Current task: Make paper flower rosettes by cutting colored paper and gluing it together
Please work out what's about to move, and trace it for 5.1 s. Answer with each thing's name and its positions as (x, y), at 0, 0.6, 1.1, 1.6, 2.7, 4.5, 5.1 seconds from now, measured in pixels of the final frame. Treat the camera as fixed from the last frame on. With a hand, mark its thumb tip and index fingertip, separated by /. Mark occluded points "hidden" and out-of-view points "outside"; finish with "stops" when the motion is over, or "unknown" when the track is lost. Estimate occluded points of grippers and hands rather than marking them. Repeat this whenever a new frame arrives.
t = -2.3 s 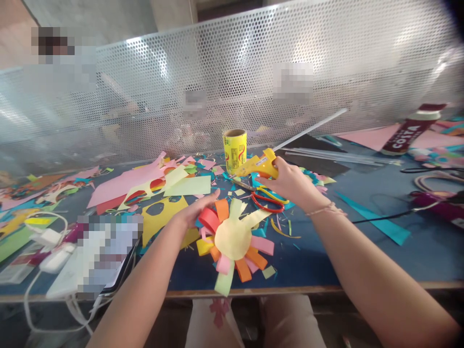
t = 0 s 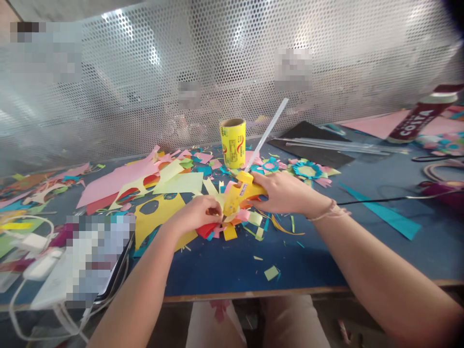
yellow hot glue gun: (241, 190) (241, 189) (237, 191) (238, 198) (236, 210) (239, 206) (251, 172)
right hand: (249, 200)/(252, 185) (248, 199)/(252, 182) (247, 199)/(245, 184) (252, 201)/(251, 189) (244, 211)/(251, 201) (249, 206)/(253, 200) (258, 185)/(262, 175)

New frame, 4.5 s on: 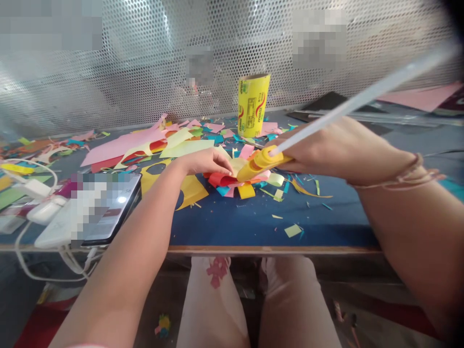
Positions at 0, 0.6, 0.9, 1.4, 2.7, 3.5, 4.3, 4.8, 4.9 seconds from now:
yellow hot glue gun: (260, 161) (289, 111) (299, 96) (293, 100) (308, 104) (268, 145) (271, 150) (300, 104) (308, 97)
left hand: (230, 175)/(232, 177) (232, 182)/(232, 180) (232, 182)/(232, 183) (233, 184)/(234, 185) (240, 180)/(239, 188) (239, 183)/(241, 186) (233, 183)/(241, 187) (233, 182)/(243, 193) (234, 181)/(242, 193)
right hand: (273, 158)/(277, 154) (285, 136)/(290, 127) (287, 131)/(295, 124) (287, 131)/(299, 123) (289, 136)/(303, 130) (279, 160)/(280, 155) (279, 157)/(286, 157) (288, 134)/(296, 124) (294, 128)/(305, 118)

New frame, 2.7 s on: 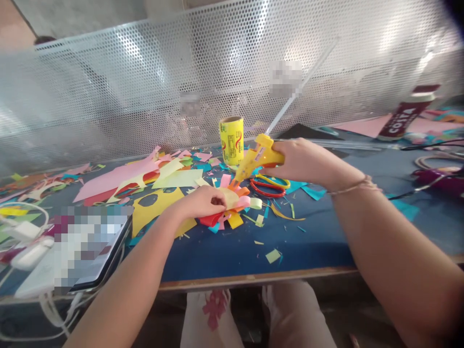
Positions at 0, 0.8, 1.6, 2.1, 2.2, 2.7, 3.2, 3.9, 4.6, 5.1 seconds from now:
yellow hot glue gun: (259, 158) (238, 184) (239, 190) (253, 158) (259, 152) (267, 142) (303, 121) (302, 144) (327, 150) (343, 159)
left hand: (224, 209)/(224, 216) (224, 211)/(227, 214) (219, 212)/(227, 215) (219, 211)/(228, 221) (219, 210)/(227, 221) (226, 211)/(229, 222) (235, 207)/(242, 201) (239, 214)/(242, 195) (233, 204)/(239, 186) (231, 195)/(237, 180)
right hand: (260, 170)/(271, 163) (256, 189)/(257, 184) (255, 188)/(261, 186) (258, 169)/(265, 159) (263, 163)/(272, 154) (265, 158)/(277, 152) (301, 134)/(308, 129) (299, 154)/(298, 159) (333, 157)/(331, 158) (291, 150)/(281, 148)

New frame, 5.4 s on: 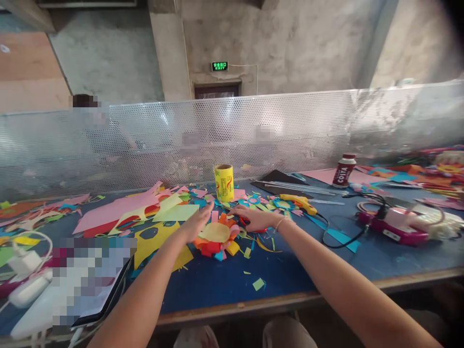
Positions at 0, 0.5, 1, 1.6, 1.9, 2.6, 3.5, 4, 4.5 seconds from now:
multicolored paper rosette with ribbon tails: (215, 235) (218, 234) (216, 234) (212, 233) (234, 184) (230, 204) (224, 216) (222, 212) (197, 189)
left hand: (210, 214)/(216, 208) (211, 231)/(207, 229) (189, 212)/(190, 215) (199, 222)/(209, 222) (185, 194)/(203, 205) (202, 201)/(209, 207) (214, 214)/(209, 198) (210, 210)/(205, 199) (195, 198)/(182, 189)
right hand: (248, 228)/(227, 217) (249, 224)/(228, 223) (237, 226)/(223, 220) (231, 228)/(218, 227) (244, 188)/(241, 188) (242, 200)/(241, 200) (235, 204)/(232, 195) (274, 171)/(264, 170) (240, 201)/(236, 196)

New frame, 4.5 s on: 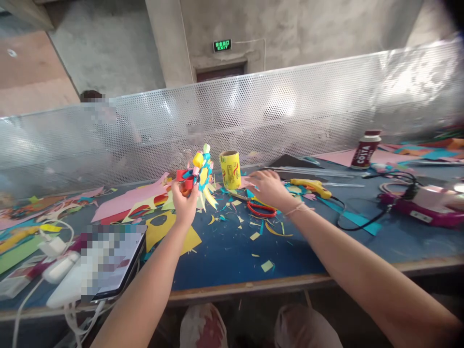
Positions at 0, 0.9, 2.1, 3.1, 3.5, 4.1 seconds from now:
multicolored paper rosette with ribbon tails: (201, 176) (225, 186) (227, 198) (229, 190) (225, 188) (218, 184)
left hand: (199, 185)/(186, 177) (212, 188)/(202, 178) (202, 184)/(200, 187) (215, 192)/(213, 185) (215, 191)/(208, 182) (210, 188)/(204, 185)
right hand: (247, 186)/(242, 182) (240, 183)/(237, 177) (237, 192)/(236, 185) (240, 185)/(238, 176) (244, 180)/(242, 174) (241, 187)/(233, 185)

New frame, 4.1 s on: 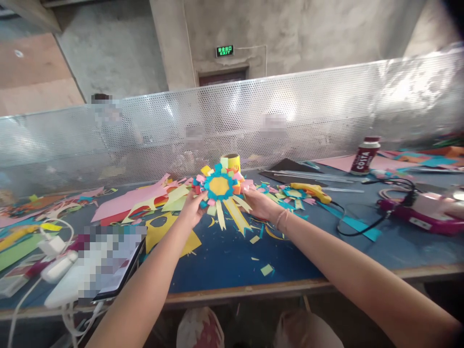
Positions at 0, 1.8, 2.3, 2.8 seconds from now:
multicolored paper rosette with ribbon tails: (219, 187) (264, 189) (262, 190) (257, 190)
left hand: (211, 190)/(205, 187) (213, 195)/(209, 192) (216, 197)/(212, 194) (200, 192)/(202, 191)
right hand: (241, 190)/(234, 188) (285, 182)/(281, 182) (259, 199)/(251, 196) unknown

